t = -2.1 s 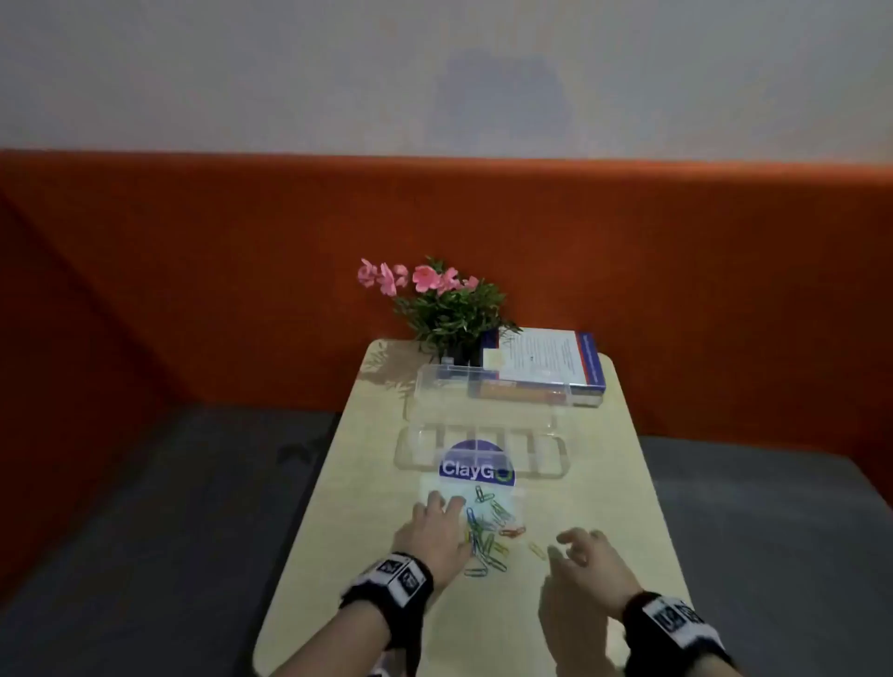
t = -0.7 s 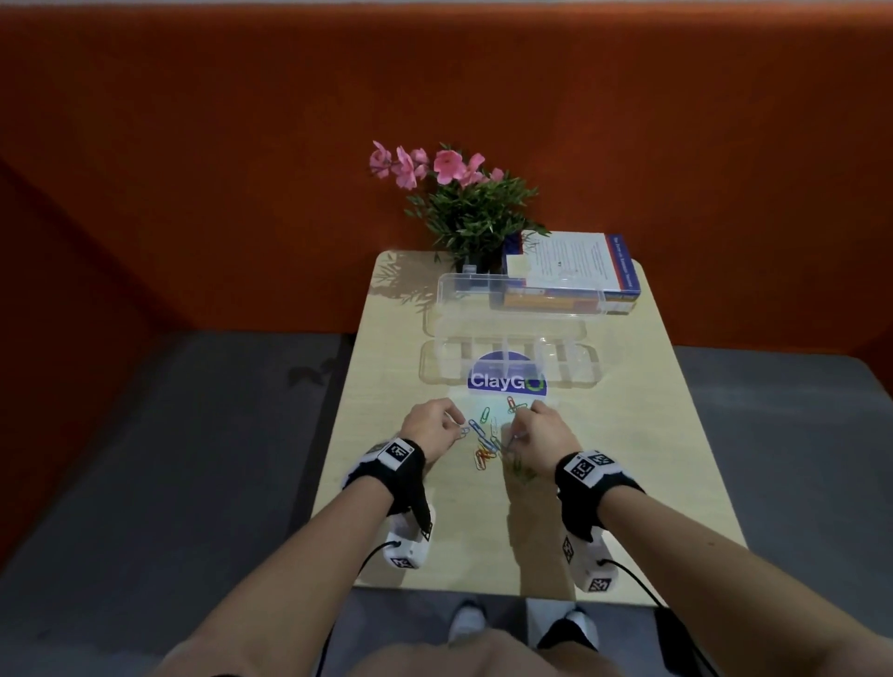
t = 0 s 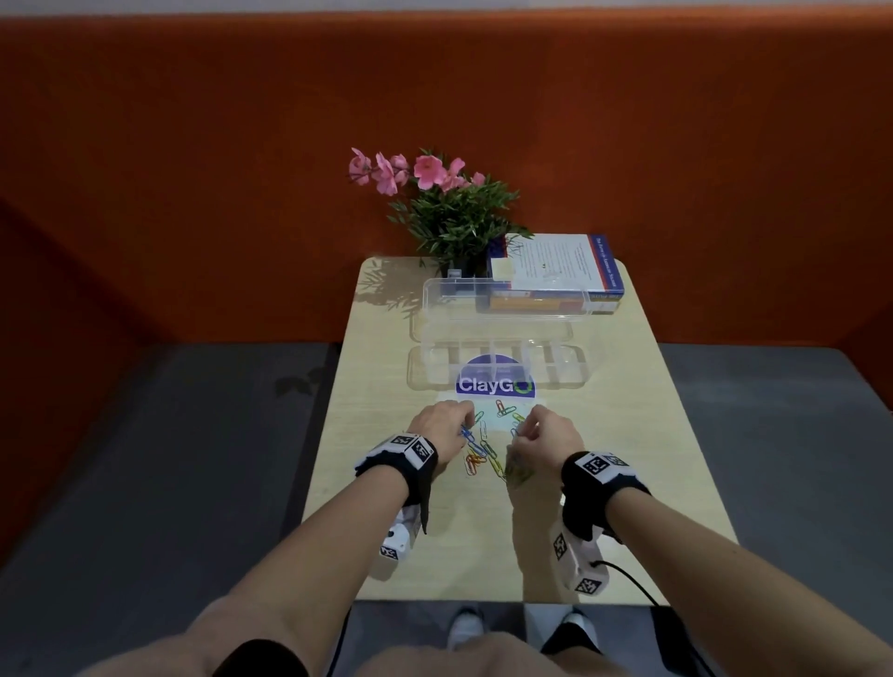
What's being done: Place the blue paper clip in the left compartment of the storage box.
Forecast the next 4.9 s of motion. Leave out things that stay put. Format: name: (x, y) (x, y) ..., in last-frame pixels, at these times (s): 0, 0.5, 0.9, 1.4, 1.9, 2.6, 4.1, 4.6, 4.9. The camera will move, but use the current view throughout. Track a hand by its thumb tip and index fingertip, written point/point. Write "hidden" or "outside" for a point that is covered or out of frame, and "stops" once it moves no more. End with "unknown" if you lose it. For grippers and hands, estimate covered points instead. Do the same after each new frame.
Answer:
blue paper clips: (466, 433) (466, 436) (466, 438) (462, 439) (462, 440) (449, 448) hidden (435, 361) (435, 361)
blue paper clips: (480, 447) (480, 447) (480, 447) (480, 447) (480, 447) (480, 444) (460, 343) (453, 356) (453, 356)
left hand: (458, 431)/(469, 422) (462, 434)/(464, 433) (459, 437)/(463, 429) (457, 438)/(460, 432) (451, 438)/(458, 434) (438, 445)/(449, 440) (391, 389)/(405, 390) (469, 421)/(481, 415) (476, 420)/(478, 409)
right hand: (518, 438)/(523, 435) (517, 436)/(520, 440) (533, 450)/(522, 446) (524, 459)/(510, 457) (532, 453)/(525, 453) (483, 448)/(476, 445) (469, 330)/(466, 330) (528, 420)/(527, 424) (490, 443)/(497, 443)

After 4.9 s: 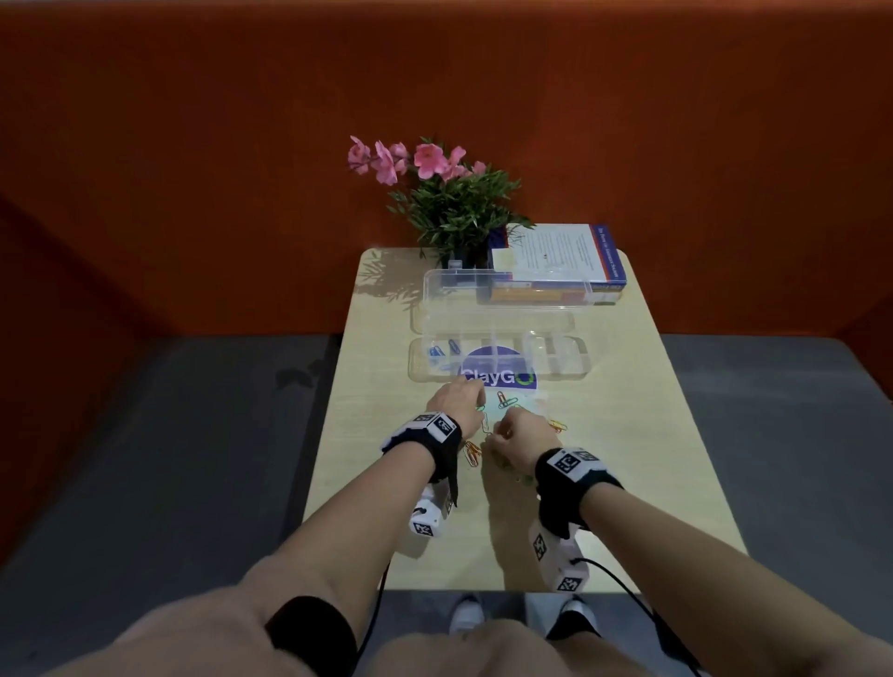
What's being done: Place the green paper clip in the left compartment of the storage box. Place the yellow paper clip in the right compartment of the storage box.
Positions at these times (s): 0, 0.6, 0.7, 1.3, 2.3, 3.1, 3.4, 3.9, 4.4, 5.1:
green paper clips: hidden hidden hidden (507, 403) hidden hidden (472, 346) stops
left hand: (477, 412)/(480, 401) (457, 415)/(467, 410) (469, 416)/(478, 411) (486, 410)/(501, 407) (490, 398)/(490, 397) (461, 309)/(466, 328) (419, 349)/(421, 363) (466, 418)/(469, 417) (463, 413)/(472, 406) (480, 425)/(481, 422)
right hand: (492, 435)/(499, 434) (544, 426)/(548, 414) (559, 437)/(548, 431) (532, 440)/(535, 445) (538, 475)/(554, 473) (557, 414)/(549, 412) (509, 326)/(502, 318) (557, 401)/(537, 401) (541, 402)/(528, 402) (526, 423)/(523, 416)

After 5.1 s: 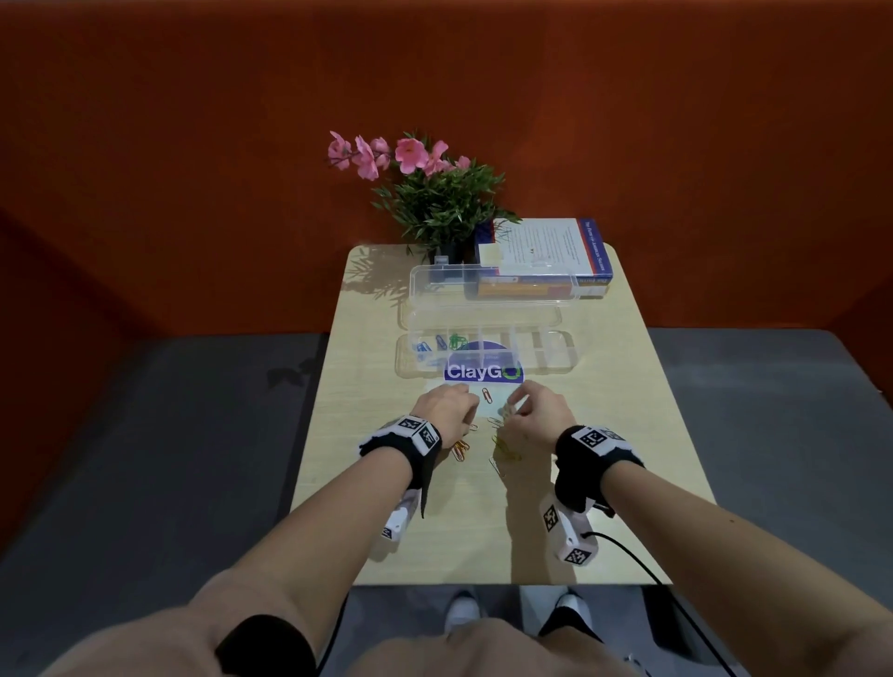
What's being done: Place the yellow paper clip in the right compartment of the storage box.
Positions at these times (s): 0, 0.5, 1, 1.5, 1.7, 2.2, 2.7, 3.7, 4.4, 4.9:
left hand: (466, 419)/(467, 417) (433, 419)/(444, 414) (442, 424)/(440, 435) (463, 450)/(459, 438) (459, 449)/(458, 440) (471, 458)/(463, 452) (461, 448)/(447, 439) (435, 374)/(440, 381) (498, 303)/(506, 312) (475, 425)/(482, 426)
right hand: (511, 417)/(508, 410) (503, 411)/(504, 415) (492, 439)/(503, 458) (500, 459)/(505, 460) (511, 457)/(516, 459) (523, 443)/(521, 455) (524, 433)/(523, 444) (521, 310)/(509, 313) (568, 391)/(549, 385) (499, 416)/(495, 416)

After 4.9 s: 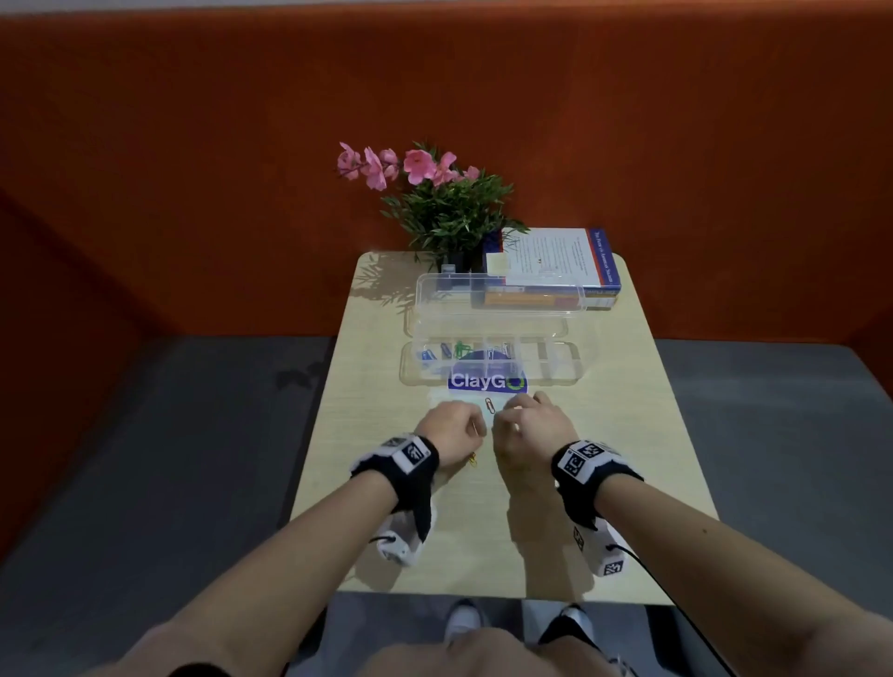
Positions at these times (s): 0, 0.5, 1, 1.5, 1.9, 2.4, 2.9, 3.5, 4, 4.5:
yellow paper clips: hidden hidden (543, 436) hidden hidden hidden hidden (560, 338) (534, 350) (534, 350)
yellow paper clips: (505, 457) (509, 460) (513, 463) (489, 459) (470, 456) (481, 446) hidden hidden (524, 349) (532, 351)
left hand: (476, 435)/(483, 437) (506, 450)/(506, 443) (508, 450)/(511, 448) (492, 423)/(499, 423) (461, 429)/(471, 447) (465, 444)/(479, 436) (482, 447)/(478, 441) (491, 439)/(481, 438) (521, 335)/(528, 336) (532, 325)/(539, 327)
right hand: (501, 427)/(497, 426) (542, 421)/(543, 422) (548, 417)/(552, 425) (544, 436)/(548, 431) (549, 420)/(555, 419) (523, 465)/(526, 460) (529, 458)/(538, 468) (560, 345)/(550, 337) (585, 350)/(572, 348) (566, 425)/(559, 420)

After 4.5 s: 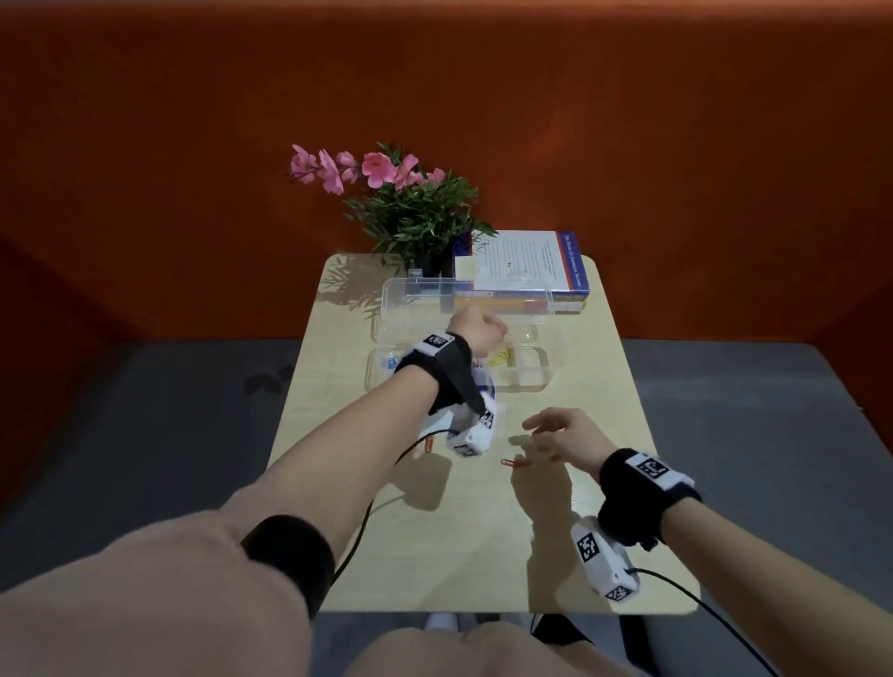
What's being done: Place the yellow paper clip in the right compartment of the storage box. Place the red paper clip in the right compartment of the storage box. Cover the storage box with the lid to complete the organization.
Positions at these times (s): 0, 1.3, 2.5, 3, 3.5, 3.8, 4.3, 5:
clear plastic storage box lid: (463, 303) (463, 303) (463, 303) (463, 303) (467, 307) (474, 301) (476, 353) (478, 364)
red paper clips: hidden hidden (504, 359) (535, 358) (535, 358) (535, 358) (535, 358) hidden
left hand: (497, 333)/(504, 335) (399, 447)/(406, 438) (505, 373)/(509, 363) (525, 327)/(534, 327) (399, 313)/(375, 300) (399, 298)/(390, 299) (406, 345)/(394, 321) (413, 389)/(424, 321)
right hand: (529, 435)/(524, 429) (467, 412)/(464, 404) (525, 465)/(529, 461) (575, 366)/(569, 365) (558, 304)/(556, 307) (556, 284)/(553, 293) (551, 353)/(556, 335) (535, 388)/(538, 330)

